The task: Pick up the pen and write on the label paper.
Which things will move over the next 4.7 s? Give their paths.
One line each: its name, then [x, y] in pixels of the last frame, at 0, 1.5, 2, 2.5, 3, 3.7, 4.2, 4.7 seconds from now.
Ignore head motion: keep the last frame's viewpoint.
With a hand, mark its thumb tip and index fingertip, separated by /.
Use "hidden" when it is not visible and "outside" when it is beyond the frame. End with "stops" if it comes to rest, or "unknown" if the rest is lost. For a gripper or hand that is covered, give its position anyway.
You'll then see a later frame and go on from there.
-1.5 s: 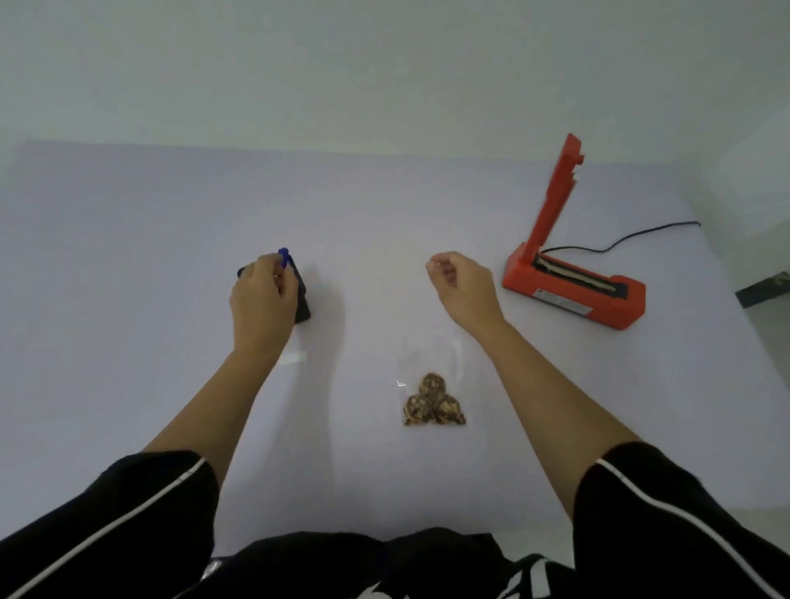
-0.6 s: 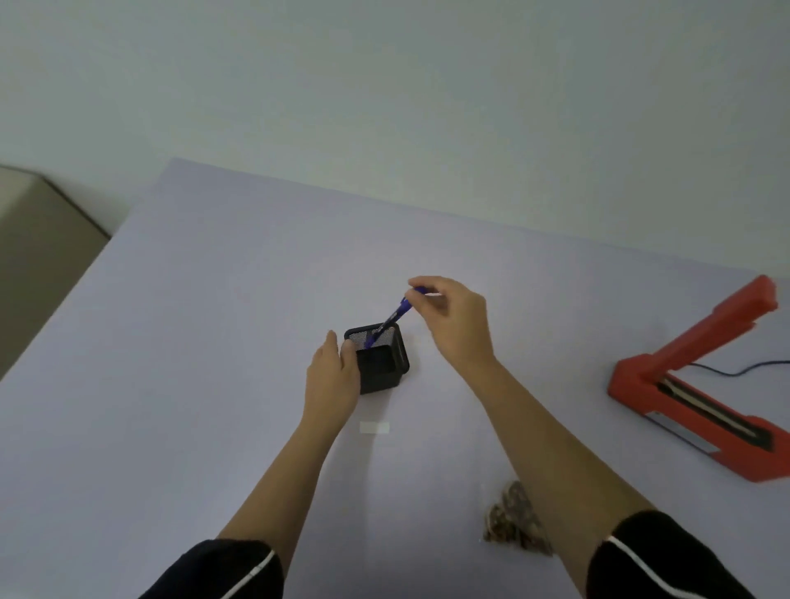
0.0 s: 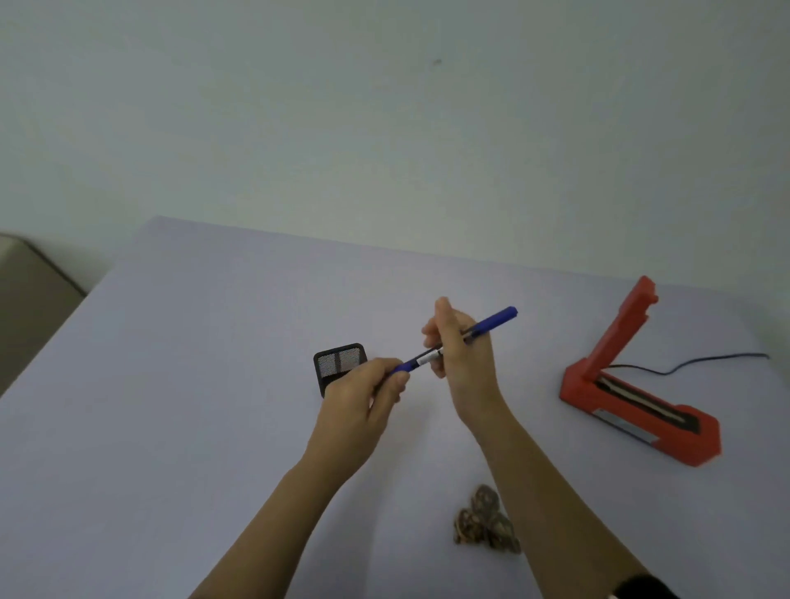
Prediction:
blue marker pen: [449, 345] [430, 451] [416, 437] [409, 441] [400, 442] [402, 437] [400, 436] [389, 436]
small blue pen cap: [393, 372] [273, 463] stops
left hand: [402, 372]/[409, 379] [336, 464]/[335, 444] [350, 466]/[345, 445] [347, 461]/[345, 457] [352, 458]/[348, 455] [343, 452]/[348, 447] [344, 454]/[345, 446] [331, 448]/[328, 439]
right hand: [442, 301]/[432, 330] [385, 422]/[394, 439] [375, 414]/[376, 433] [369, 421]/[372, 440] [361, 425]/[366, 443] [366, 418]/[369, 436] [364, 418]/[367, 435] [353, 419]/[356, 435]

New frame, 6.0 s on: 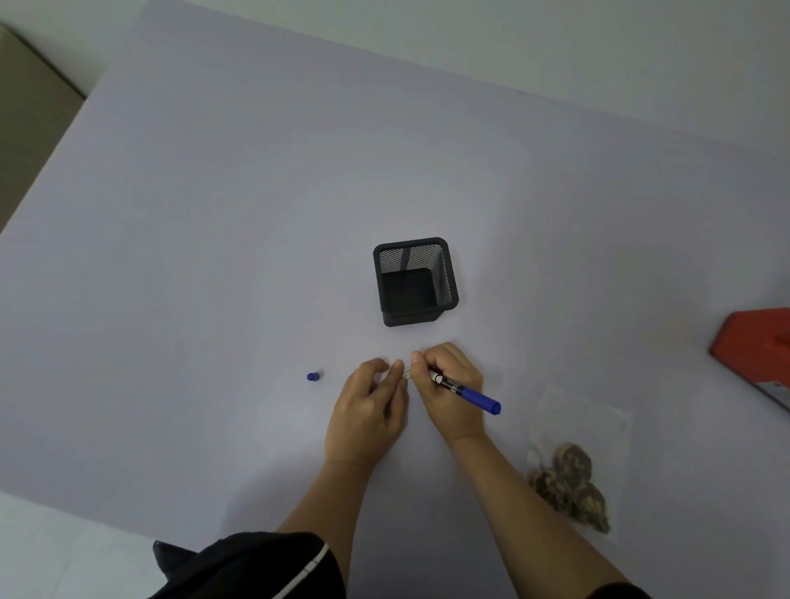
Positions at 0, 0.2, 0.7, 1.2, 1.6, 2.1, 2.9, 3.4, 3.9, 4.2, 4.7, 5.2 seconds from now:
left hand: [400, 381]/[397, 364] [400, 382]/[397, 364] [400, 383]/[397, 364] [401, 384]/[398, 365] [399, 383]/[396, 364] [398, 386]/[396, 365] [399, 383]/[397, 365] [400, 384]/[395, 380] stops

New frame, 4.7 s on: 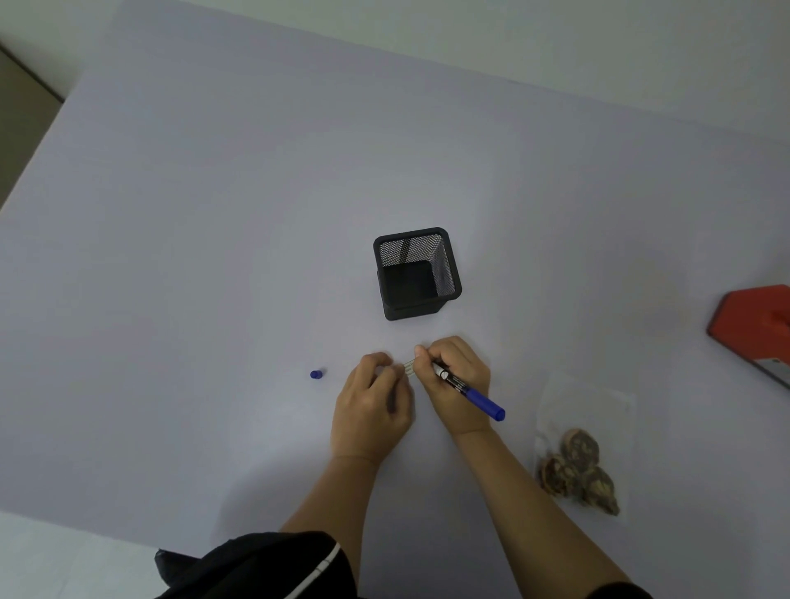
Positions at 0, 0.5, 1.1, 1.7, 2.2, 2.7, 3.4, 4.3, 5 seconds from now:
blue marker pen: [464, 389] [465, 390] [471, 380] [590, 400] [593, 371] [649, 384] [648, 388] [459, 238] [430, 264]
small blue pen cap: [316, 374] [316, 374] [316, 374] [316, 374] [374, 375] [474, 376] [533, 395] hidden hidden
left hand: [401, 377]/[400, 373] [400, 380]/[399, 376] [400, 379]/[400, 375] [402, 378]/[398, 362] [332, 385]/[336, 359] [458, 379]/[472, 373] [515, 390]/[525, 387] [396, 262]/[371, 229] [374, 254]/[353, 229]
right hand: [423, 347]/[428, 364] [423, 348]/[427, 365] [428, 342]/[433, 363] [537, 356]/[525, 386] [586, 336]/[550, 361] [657, 352]/[622, 363] [647, 357]/[621, 362] [457, 220]/[468, 201] [484, 216]/[500, 183]

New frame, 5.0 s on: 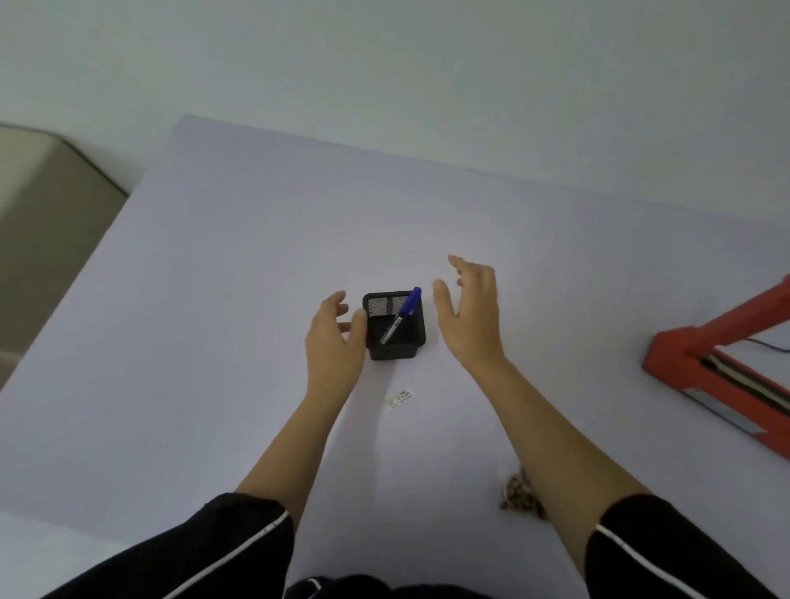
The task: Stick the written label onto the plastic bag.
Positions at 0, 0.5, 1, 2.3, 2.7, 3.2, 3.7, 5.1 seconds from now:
white label sticker: [399, 399] [398, 398] [402, 391] [431, 435] [442, 443] [447, 448] [439, 451] [376, 417]
left hand: [358, 311]/[344, 292] [388, 409]/[382, 393] [388, 386]/[387, 382] [405, 430]/[407, 414] [417, 454]/[420, 417] [421, 443]/[427, 432] [414, 429]/[426, 434] [352, 414]/[359, 416]
right hand: [439, 283]/[451, 258] [413, 394]/[409, 373] [417, 387]/[415, 389] [445, 434]/[448, 430] [448, 435]/[448, 429] [453, 441]/[452, 436] [463, 439]/[446, 440] [410, 385]/[415, 375]

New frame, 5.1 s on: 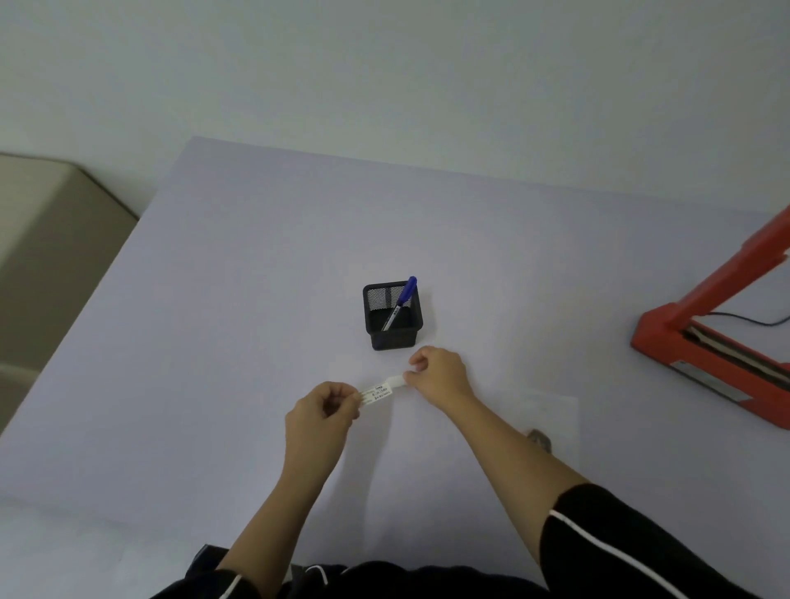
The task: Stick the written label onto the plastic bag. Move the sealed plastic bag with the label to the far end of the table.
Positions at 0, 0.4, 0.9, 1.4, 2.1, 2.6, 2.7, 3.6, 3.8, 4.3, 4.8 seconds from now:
white label sticker: [377, 394] [495, 408] [552, 418] [546, 421] [543, 423] [545, 423] [547, 421] [547, 421] [547, 421] [553, 303] [537, 193]
clear plastic bag of dried mushrooms: [544, 435] [544, 435] [544, 435] [544, 435] [544, 435] [544, 435] [555, 456] [543, 450] [540, 449] [545, 325] [530, 214]
left hand: [355, 393]/[361, 395] [470, 404]/[477, 407] [529, 411]/[532, 412] [525, 410]/[526, 413] [527, 415]/[511, 398] [518, 401]/[514, 401] [509, 404]/[513, 398] [492, 436]/[503, 385] [505, 446]/[483, 401] [532, 331]/[504, 302] [521, 211]/[498, 201]
right hand: [409, 371]/[413, 362] [573, 410]/[573, 406] [572, 423]/[568, 416] [555, 420]/[560, 419] [550, 421]/[560, 419] [561, 420]/[562, 417] [566, 433]/[559, 418] [574, 442]/[577, 407] [570, 466]/[598, 439] [546, 352]/[579, 322] [534, 225]/[561, 209]

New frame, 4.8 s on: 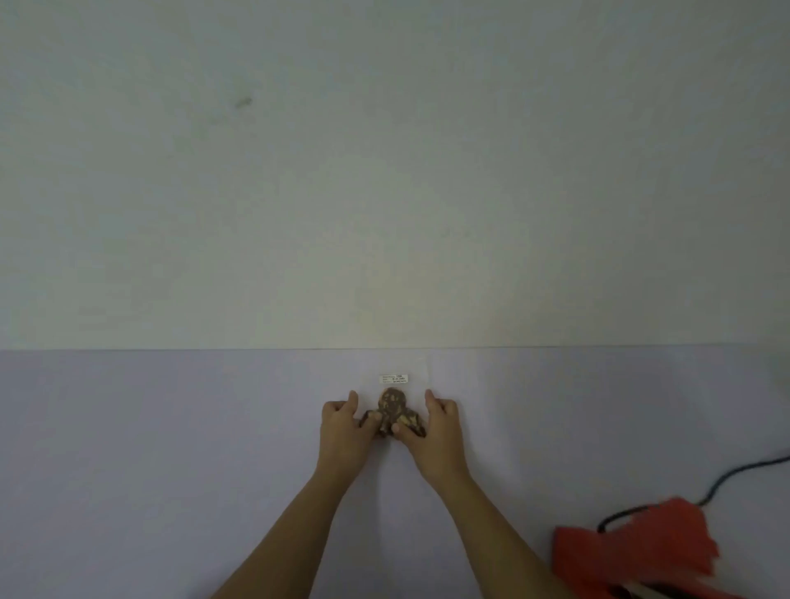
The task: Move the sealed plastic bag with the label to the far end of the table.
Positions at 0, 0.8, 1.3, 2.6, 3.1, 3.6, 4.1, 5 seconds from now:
black mesh pen holder: outside outside [192, 595] [332, 334] [332, 334] [332, 334] [332, 334] hidden
left hand: [375, 409]/[353, 390] [316, 498]/[278, 454] outside/[163, 589] outside/[204, 594] outside outside unknown
right hand: [395, 422]/[428, 388] [381, 496]/[408, 451] outside/[364, 541] outside outside outside unknown

